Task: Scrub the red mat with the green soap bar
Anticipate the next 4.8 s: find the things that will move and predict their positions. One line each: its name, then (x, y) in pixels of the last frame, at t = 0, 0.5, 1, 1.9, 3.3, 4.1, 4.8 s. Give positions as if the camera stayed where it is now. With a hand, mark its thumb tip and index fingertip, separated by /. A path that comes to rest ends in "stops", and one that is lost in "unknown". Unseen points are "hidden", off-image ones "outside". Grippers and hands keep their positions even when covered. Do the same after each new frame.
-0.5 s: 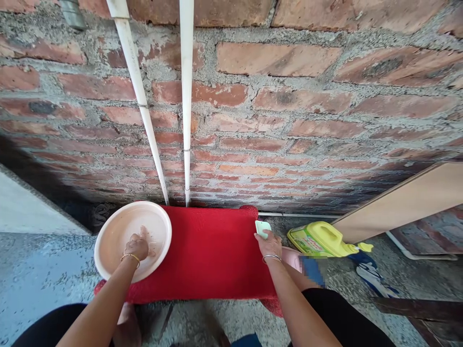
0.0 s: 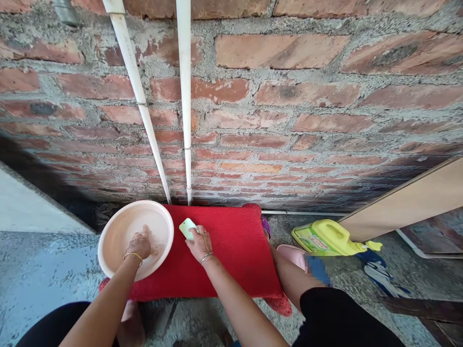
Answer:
light green soap bar: (188, 228) (255, 231) (221, 231) (260, 238) (206, 250) (258, 256) (212, 263)
right hand: (190, 240)/(191, 231) (248, 236)/(252, 231) (218, 239)/(221, 233) (252, 242)/(258, 240) (205, 263)/(206, 254) (249, 262)/(255, 258) (215, 280)/(214, 268)

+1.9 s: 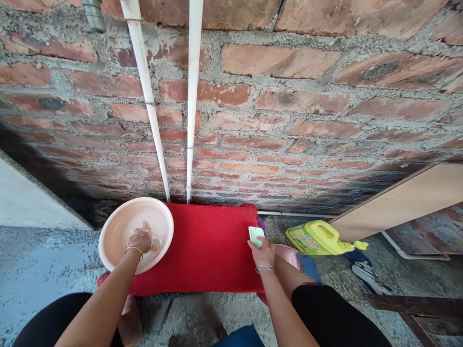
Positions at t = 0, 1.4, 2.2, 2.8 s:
light green soap bar: (256, 236) (204, 247) (254, 253) (210, 258)
right hand: (249, 240)/(254, 237) (204, 259)/(205, 250) (246, 259)/(250, 255) (213, 275)/(211, 263)

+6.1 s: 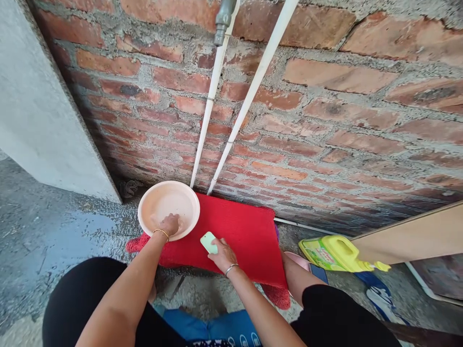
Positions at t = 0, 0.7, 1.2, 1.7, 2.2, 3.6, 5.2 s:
light green soap bar: (209, 243) (220, 238) (204, 233) (255, 244) (220, 227) (263, 234) hidden
left hand: (177, 223)/(178, 219) (179, 222)/(179, 217) (190, 219)/(188, 216) (191, 229)/(191, 215) (182, 237)/(190, 221) (185, 237)/(187, 223) (185, 238)/(190, 227)
right hand: (210, 255)/(210, 244) (215, 245)/(219, 240) (202, 245)/(205, 237) (248, 249)/(252, 245) (217, 237)/(219, 231) (257, 241)/(260, 237) unknown

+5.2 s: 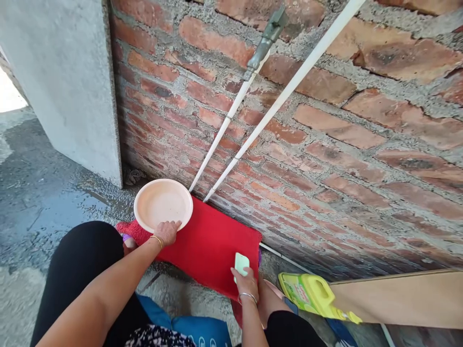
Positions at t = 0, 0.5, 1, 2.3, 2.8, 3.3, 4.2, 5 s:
light green soap bar: hidden (196, 251) (236, 267) hidden (207, 241) hidden hidden hidden

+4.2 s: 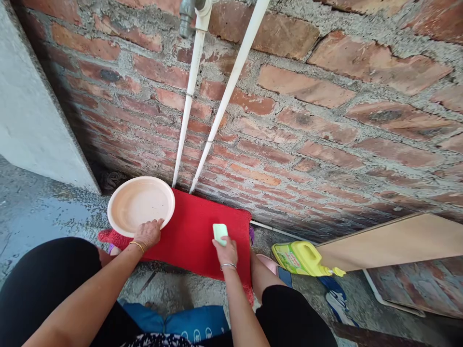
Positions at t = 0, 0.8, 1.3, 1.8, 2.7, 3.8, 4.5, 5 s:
light green soap bar: hidden hidden (191, 222) (231, 234) (242, 235) hidden (246, 232) (183, 209)

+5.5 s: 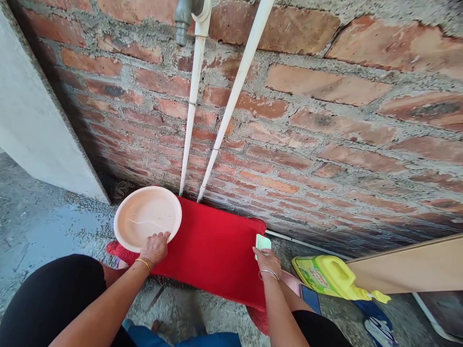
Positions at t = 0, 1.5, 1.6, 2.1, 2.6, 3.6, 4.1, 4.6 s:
light green soap bar: (263, 245) (205, 213) (190, 208) (238, 217) (240, 228) (259, 245) (194, 236) (253, 260)
right hand: (256, 246)/(260, 252) (203, 222)/(206, 219) (189, 219)/(192, 214) (233, 224)/(237, 222) (226, 233)/(231, 232) (251, 250)/(255, 251) (193, 248)/(197, 242) (237, 262)/(242, 264)

